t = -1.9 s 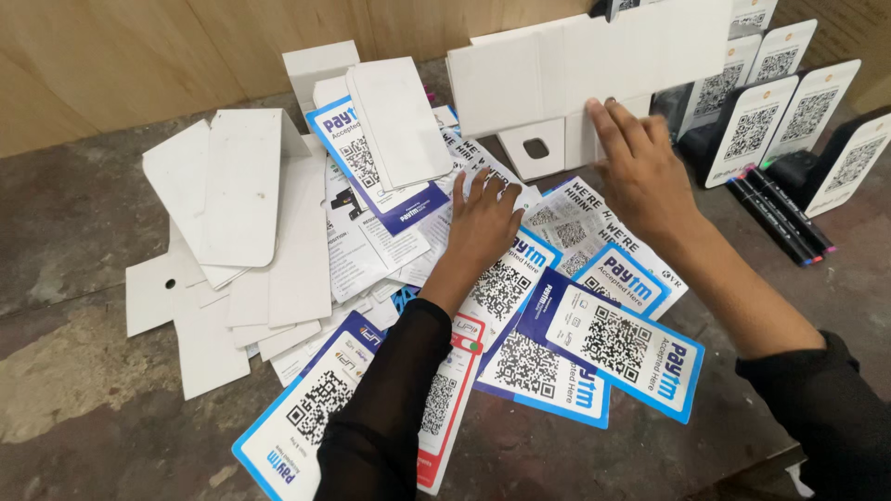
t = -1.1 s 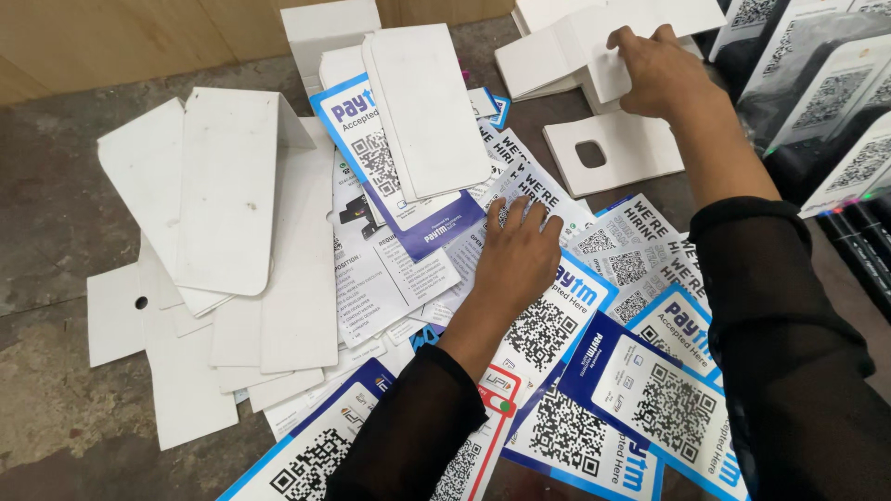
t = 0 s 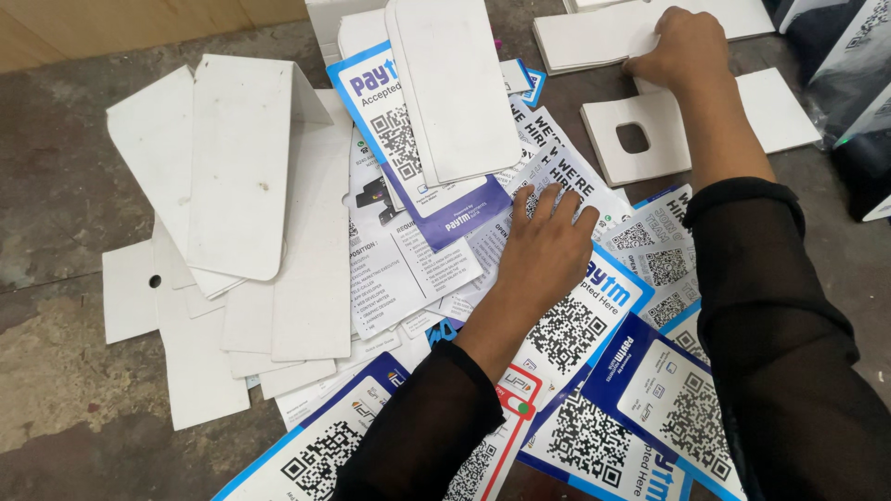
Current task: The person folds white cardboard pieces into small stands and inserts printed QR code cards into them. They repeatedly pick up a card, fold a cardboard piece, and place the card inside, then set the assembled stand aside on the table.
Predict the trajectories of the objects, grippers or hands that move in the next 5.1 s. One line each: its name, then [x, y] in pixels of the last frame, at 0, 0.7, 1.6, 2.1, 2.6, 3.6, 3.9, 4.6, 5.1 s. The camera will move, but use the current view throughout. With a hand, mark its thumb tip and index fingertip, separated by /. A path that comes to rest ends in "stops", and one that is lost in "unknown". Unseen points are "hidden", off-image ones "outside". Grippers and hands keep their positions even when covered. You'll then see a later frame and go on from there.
white T-shaped cardboard piece: [643, 35] [653, 42] [655, 39] [655, 58] stops
left hand: [580, 234]/[585, 218] [581, 236]/[586, 221] [582, 235]/[588, 217] [578, 244]/[579, 229] [379, 326]/[379, 309] [321, 351]/[271, 317] [310, 354]/[262, 316] [219, 352]/[224, 321] [211, 358]/[227, 329]
right hand: [630, 68]/[665, 31] [697, 76]/[678, 34] [690, 95]/[669, 64] [599, 263]/[573, 220] [497, 360]/[462, 329] [376, 418]/[355, 370] [367, 429]/[346, 367] [347, 350]/[339, 290] [340, 325]/[334, 263]

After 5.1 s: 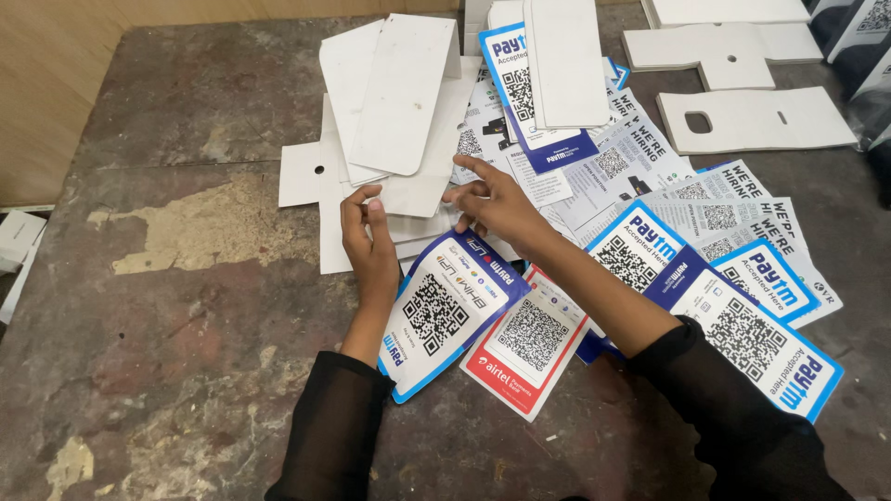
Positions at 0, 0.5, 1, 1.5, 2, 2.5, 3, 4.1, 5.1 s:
white T-shaped cardboard piece: [436, 142] [440, 141] [431, 148] [511, 206] [582, 220] [594, 214] [608, 217] [618, 212] [600, 217]
folded white stand with rounded corners: [404, 93] [404, 93] [383, 97] [377, 152] [411, 177] stops
blue Paytm BHIM UPI QR card: [439, 313] [446, 321] [448, 324] [448, 324] [445, 316] [460, 313] stops
left hand: [375, 202]/[382, 191] [378, 207]/[380, 198] [343, 209]/[366, 203] [410, 219]/[407, 210] [557, 299]/[557, 249] [593, 302]/[592, 232] [607, 299]/[604, 240] [606, 290]/[603, 232] [573, 227]/[595, 204]
right hand: [462, 201]/[459, 161] [451, 187]/[447, 192] [452, 185]/[441, 168] [605, 244]/[591, 213] [699, 236]/[682, 226] [722, 221]/[708, 214] [754, 212]/[740, 207] [766, 223]/[759, 207] [751, 285]/[764, 268]

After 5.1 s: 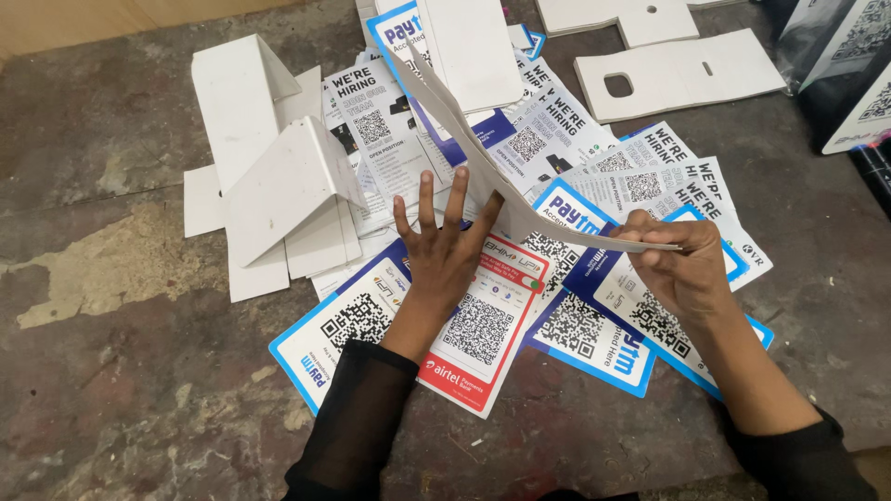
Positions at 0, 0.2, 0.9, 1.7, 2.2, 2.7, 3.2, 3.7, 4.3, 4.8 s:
white T-shaped cardboard piece: [512, 202] [533, 190] [545, 184] [538, 196] [538, 195] [539, 191] [541, 191] [518, 205] [514, 212] [533, 214]
left hand: [484, 215]/[499, 190] [507, 228]/[512, 204] [512, 260]/[517, 214] [540, 290]/[521, 230] [540, 289]/[519, 230] [538, 282]/[515, 227] [535, 278]/[522, 223] [531, 282]/[511, 230] [526, 290]/[514, 240] [489, 231]/[493, 200]
right hand: [650, 259]/[658, 242] [687, 230]/[693, 217] [654, 192]/[643, 179] [651, 188]/[640, 185] [650, 188]/[632, 186] [650, 189]/[627, 189] [640, 191]/[627, 190] [584, 231]/[601, 191] [533, 301]/[513, 268] [565, 265]/[550, 243]

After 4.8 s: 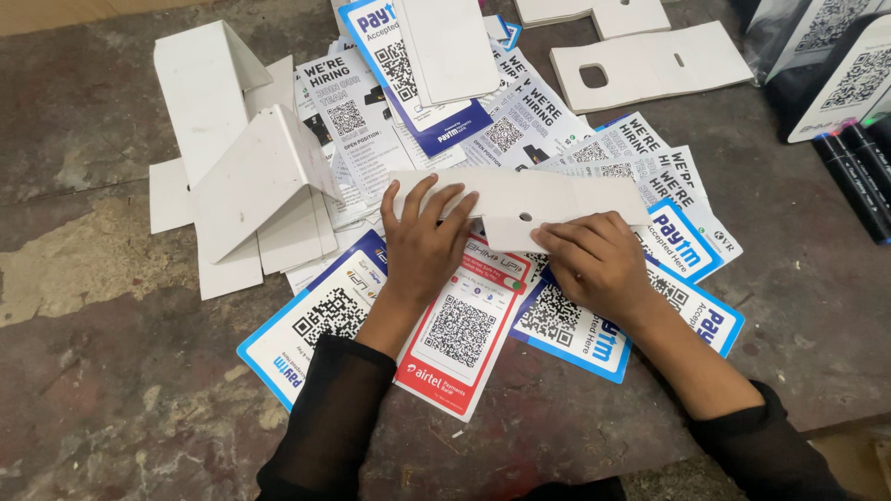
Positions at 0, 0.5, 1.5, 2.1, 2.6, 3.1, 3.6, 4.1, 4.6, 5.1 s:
white T-shaped cardboard piece: [518, 205] [524, 203] [613, 119] outside outside outside stops
left hand: [474, 223]/[478, 191] [471, 223]/[486, 199] [558, 147]/[569, 125] [560, 136]/[567, 129] [561, 135]/[562, 134] stops
right hand: [550, 256]/[536, 233] [520, 289]/[519, 228] [602, 204]/[619, 152] [690, 73]/outside outside [641, 30]/outside [599, 33]/outside [594, 23]/outside [618, 3]/outside [623, 5]/outside

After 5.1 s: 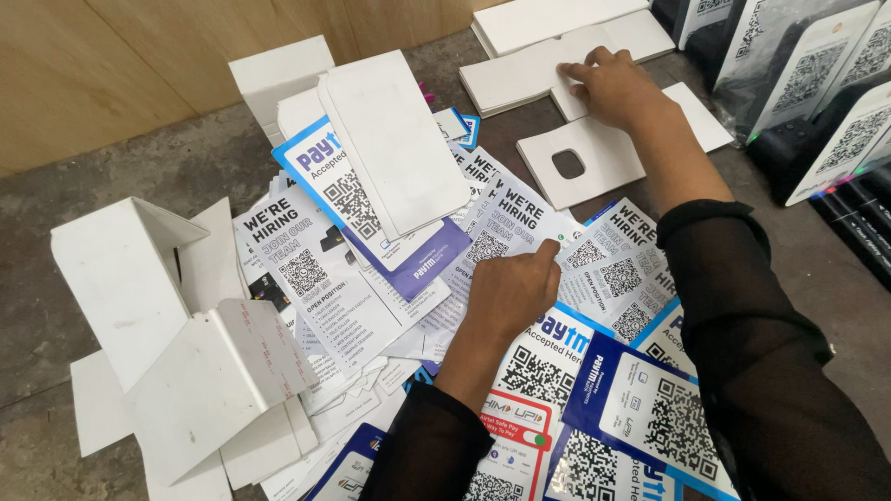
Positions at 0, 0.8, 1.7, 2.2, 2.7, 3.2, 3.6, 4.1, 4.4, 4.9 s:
white T-shaped cardboard piece: [564, 60] [568, 128] stops
white T-shaped cardboard piece with round hole: [262, 443] [262, 443] [262, 443] [262, 443] [254, 433] [298, 498] [385, 490] [451, 421] [448, 444] [407, 418]
folded white stand with rounded corners: [195, 390] [195, 390] [195, 390] [195, 390] [195, 390] [210, 471] [266, 463] [186, 405] [187, 414] [187, 414]
blue Paytm BHIM UPI QR card: [348, 473] [348, 473] outside outside outside outside outside outside stops
red Airtel QR card: [497, 483] [497, 483] [464, 479] outside outside outside outside stops
left hand: [551, 261]/[550, 254] [548, 254]/[544, 254] [348, 470]/[349, 450] [339, 446]/[252, 415] [308, 442]/[269, 421] outside outside/[396, 497] [294, 447]/[255, 406] [343, 473]/[340, 433] [317, 468]/[315, 425]
right hand: [578, 91]/[562, 68] [566, 312]/[555, 266] [455, 481]/[441, 428] [445, 464]/[436, 434] [447, 461]/[440, 431] outside/[419, 479] outside [613, 318]/[554, 379] [558, 313]/[552, 380] [588, 316]/[496, 315]

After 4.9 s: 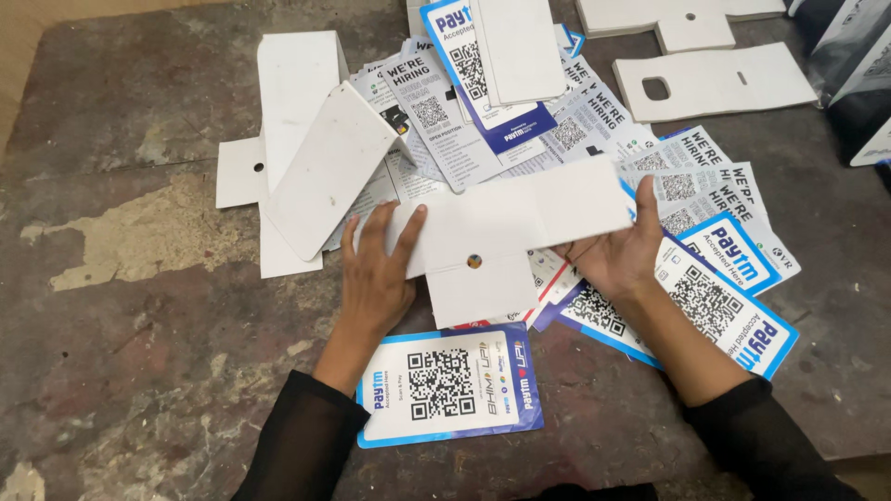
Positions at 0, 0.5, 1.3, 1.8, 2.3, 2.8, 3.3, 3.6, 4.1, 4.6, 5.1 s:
white T-shaped cardboard piece with round hole: [484, 234] [480, 235] [473, 246] [516, 225] [609, 161] [601, 161] [638, 135] [659, 139] [749, 94] outside outside
left hand: [404, 262]/[422, 210] [415, 271]/[421, 217] [424, 277]/[423, 222] [415, 291]/[396, 239] [424, 258]/[431, 237] [537, 193]/[519, 158] [572, 147]/[552, 139] [596, 143]/[580, 141] [624, 102]/[602, 66] [628, 160]/[621, 120] [629, 172]/[651, 129]
right hand: [652, 186]/[571, 180] [509, 285]/[508, 243] [480, 320]/[463, 282] [544, 262]/[564, 228] [634, 220]/[615, 201] [633, 205]/[609, 183] [710, 194]/[644, 156] [738, 216]/[654, 167] [793, 180]/[711, 132] [724, 134]/[832, 95] [709, 64]/outside

